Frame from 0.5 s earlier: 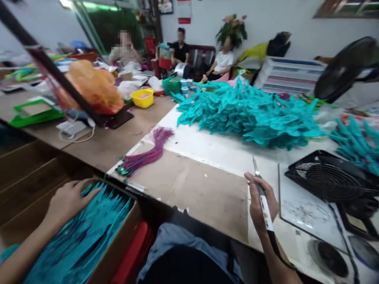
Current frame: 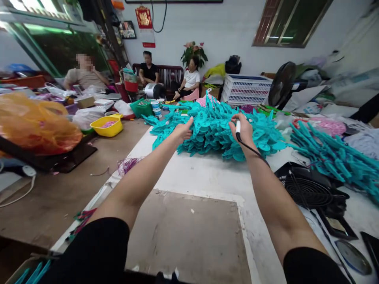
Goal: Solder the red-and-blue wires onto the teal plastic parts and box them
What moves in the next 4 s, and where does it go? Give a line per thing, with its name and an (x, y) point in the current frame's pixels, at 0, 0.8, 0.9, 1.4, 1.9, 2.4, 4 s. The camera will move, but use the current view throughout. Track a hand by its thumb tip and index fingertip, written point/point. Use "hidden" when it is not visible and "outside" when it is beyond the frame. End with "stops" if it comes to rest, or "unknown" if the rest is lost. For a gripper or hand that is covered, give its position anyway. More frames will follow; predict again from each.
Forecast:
soldering iron: (238, 127) (229, 120) (230, 118) outside (262, 270) (217, 245) (240, 212)
teal plastic part: hidden (234, 94) (234, 94) (276, 222) (244, 220) stops
teal plastic part: hidden (198, 95) (198, 93) (103, 150) (187, 233) (175, 215) (173, 190)
teal plastic part: hidden hidden hidden (178, 133) (216, 221) (214, 209) (221, 188)
left hand: (195, 117)/(194, 127) (202, 117)/(196, 107) (200, 116)/(195, 107) (106, 176)/(124, 167) outside/(192, 269) (169, 262)/(172, 256) (170, 214)/(167, 196)
right hand: (228, 122)/(231, 118) (227, 114)/(228, 108) (228, 113)/(229, 106) outside (249, 252)/(246, 237) (211, 237)/(205, 226) (225, 207)/(233, 194)

